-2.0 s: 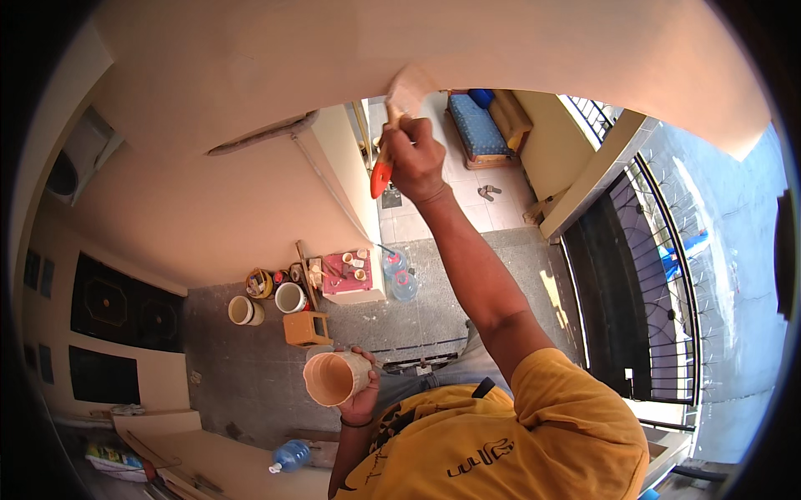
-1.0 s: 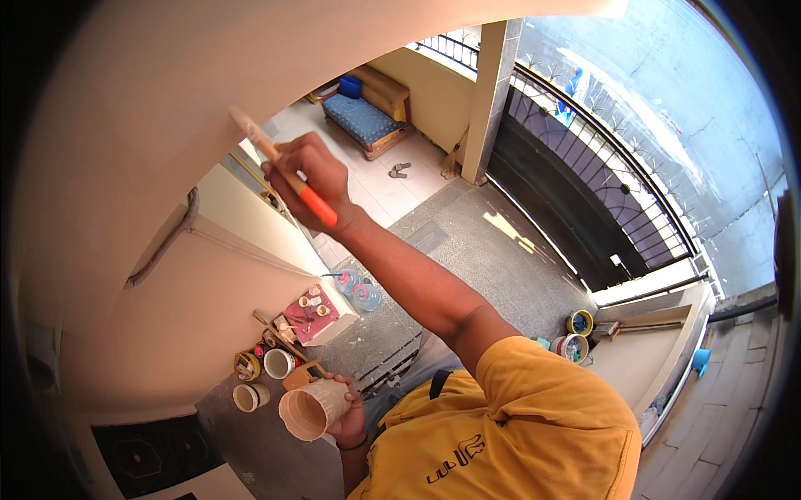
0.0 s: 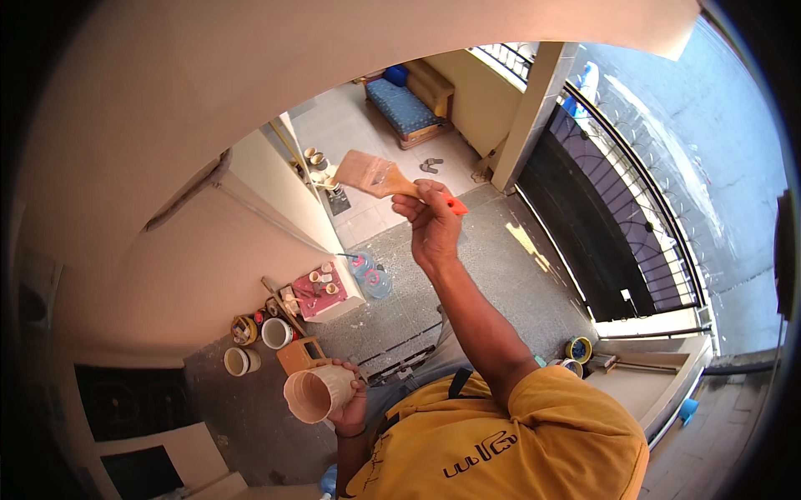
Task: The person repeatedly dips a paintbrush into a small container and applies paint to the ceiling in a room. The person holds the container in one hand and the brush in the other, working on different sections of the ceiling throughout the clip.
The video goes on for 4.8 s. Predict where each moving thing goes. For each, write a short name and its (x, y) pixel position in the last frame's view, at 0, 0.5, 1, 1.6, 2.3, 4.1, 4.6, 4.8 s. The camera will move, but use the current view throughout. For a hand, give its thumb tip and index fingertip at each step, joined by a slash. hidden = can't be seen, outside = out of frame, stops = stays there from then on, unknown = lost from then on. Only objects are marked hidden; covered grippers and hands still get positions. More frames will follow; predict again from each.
paintbrush with orange-tipped handle: (396, 182) (377, 97) (400, 130) (372, 149) (335, 135) (75, 89) (101, 73) hidden
small plastic paint container: (318, 391) (323, 396) (319, 395) (328, 395) (333, 392) (345, 378) (339, 376) (338, 378)
right hand: (425, 186)/(420, 181) (400, 121)/(402, 109) (418, 152)/(420, 142) (379, 169)/(381, 157) (359, 126)/(371, 118) (68, 88)/(71, 74) (94, 74)/(92, 65) unknown

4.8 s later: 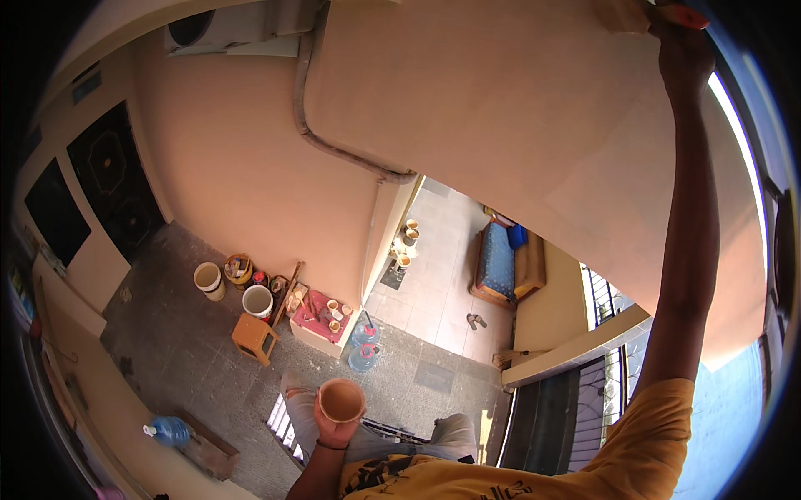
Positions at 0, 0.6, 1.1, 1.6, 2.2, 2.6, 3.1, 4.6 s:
paintbrush with orange-tipped handle: (648, 15) (570, 6) (505, 12) (422, 80) (398, 34) (434, 263) (516, 379) (486, 396)
small plastic paint container: (340, 401) (336, 398) (339, 398) (335, 395) (334, 393) (325, 401) (367, 387) (431, 402)
left hand: (315, 391)/(339, 381) (312, 389)/(335, 379) (314, 390)/(335, 378) (310, 388)/(331, 376) (310, 387)/(332, 375) (302, 392)/(331, 382) (365, 378)/(388, 369) (406, 374)/(429, 374)
right hand: (637, 4)/(654, 21) outside outside (427, 97)/(410, 88) (408, 29)/(395, 19) (432, 260)/(435, 259) (528, 382)/(526, 381) (471, 401)/(485, 395)

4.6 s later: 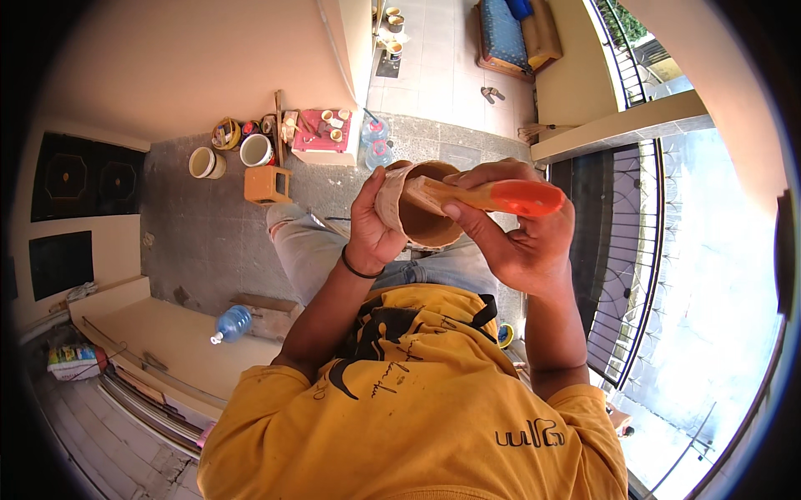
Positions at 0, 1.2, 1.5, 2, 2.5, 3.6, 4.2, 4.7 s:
paintbrush with orange-tipped handle: (476, 197) (503, 179) (492, 182) (476, 148) hidden hidden hidden hidden
small plastic paint container: (419, 204) (417, 201) (411, 193) (394, 168) (343, 201) (294, 199) (307, 198) (311, 203)
left hand: (378, 171)/(408, 164) (373, 176)/(400, 167) (372, 168)/(405, 161) (358, 154)/(396, 142) (309, 192)/(352, 175) (272, 210)/(305, 180) (275, 202)/(319, 171) (284, 204)/(320, 178)
right hand: (451, 208)/(471, 196) (502, 184)/(524, 166) (488, 183)/(505, 174) (505, 143)/(491, 142) unknown

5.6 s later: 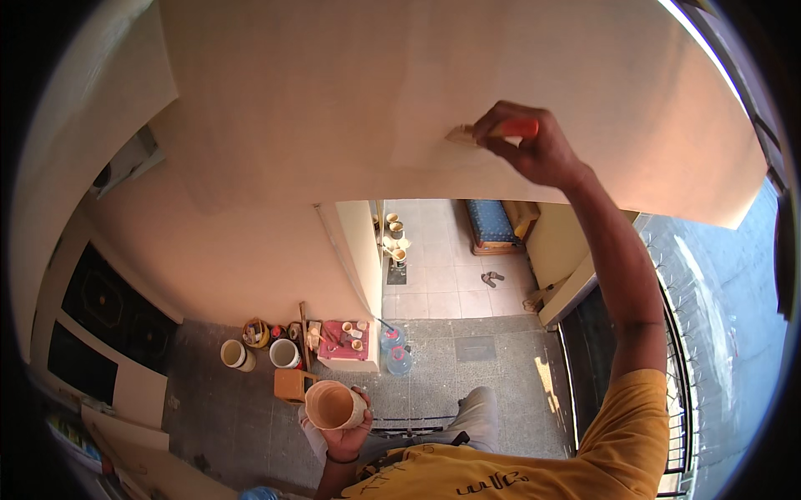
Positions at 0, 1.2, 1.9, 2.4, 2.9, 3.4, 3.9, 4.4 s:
paintbrush with orange-tipped handle: (491, 131) (551, 95) (509, 52) (431, 205) (445, 78) (408, 198) (508, 150) (467, 184)
right hand: (487, 143)/(482, 137) (536, 98)/(534, 90) (480, 53)/(482, 49) (436, 222)/(430, 219) (433, 89)/(433, 76) (413, 212)/(406, 208) (485, 144)/(488, 143) (455, 187)/(461, 188)

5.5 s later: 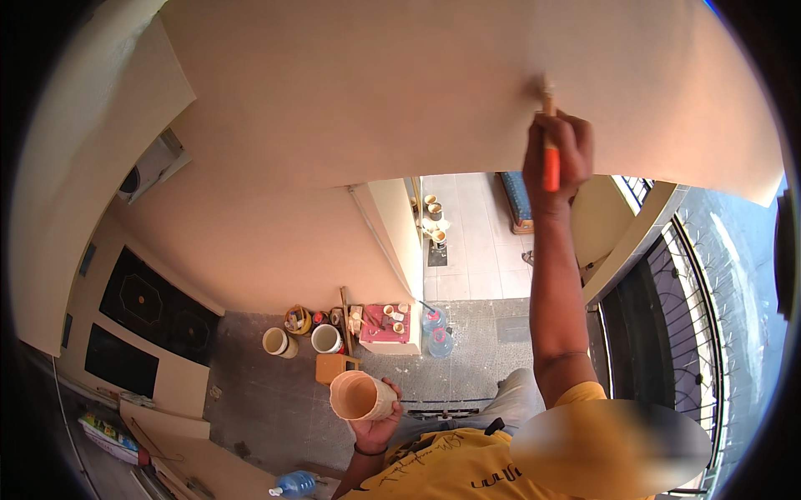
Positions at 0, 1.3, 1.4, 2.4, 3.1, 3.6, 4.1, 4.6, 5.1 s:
paintbrush with orange-tipped handle: (549, 131) outside outside hidden outside (283, 4) outside (266, 39) (250, 57)
left hand: (345, 393)/(369, 379) (337, 398)/(363, 382) (336, 400)/(364, 384) (327, 400)/(356, 383) (332, 387)/(361, 368) (335, 391)/(360, 371) (330, 402)/(352, 383) stops
right hand: (536, 122)/(537, 118) outside outside outside outside (295, 4)/(276, 7) outside (273, 42)/(257, 44) (255, 58)/(240, 64)

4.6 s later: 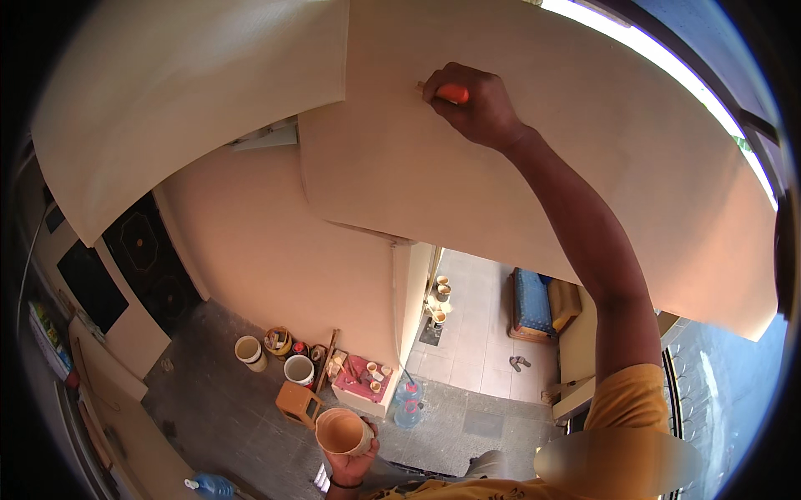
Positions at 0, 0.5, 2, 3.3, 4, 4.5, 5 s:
paintbrush with orange-tipped handle: (442, 91) (414, 95) (425, 249) (443, 277) (552, 305) (527, 368) (480, 420)
small plastic paint container: (343, 432) (344, 431) (344, 448) (343, 447) (346, 442) (382, 432) (419, 434)
left hand: (319, 428)/(347, 416) (321, 426)/(349, 413) (321, 444)/(344, 430) (329, 439)/(348, 425) (338, 437)/(358, 423) (362, 427)/(388, 413) (386, 413)/(409, 408)
right hand: (445, 97)/(434, 91) (417, 99)/(404, 96) (413, 250)/(417, 247) (439, 283)/(438, 277) (545, 307)/(548, 304) (538, 367)/(540, 363) (476, 426)/(485, 409)

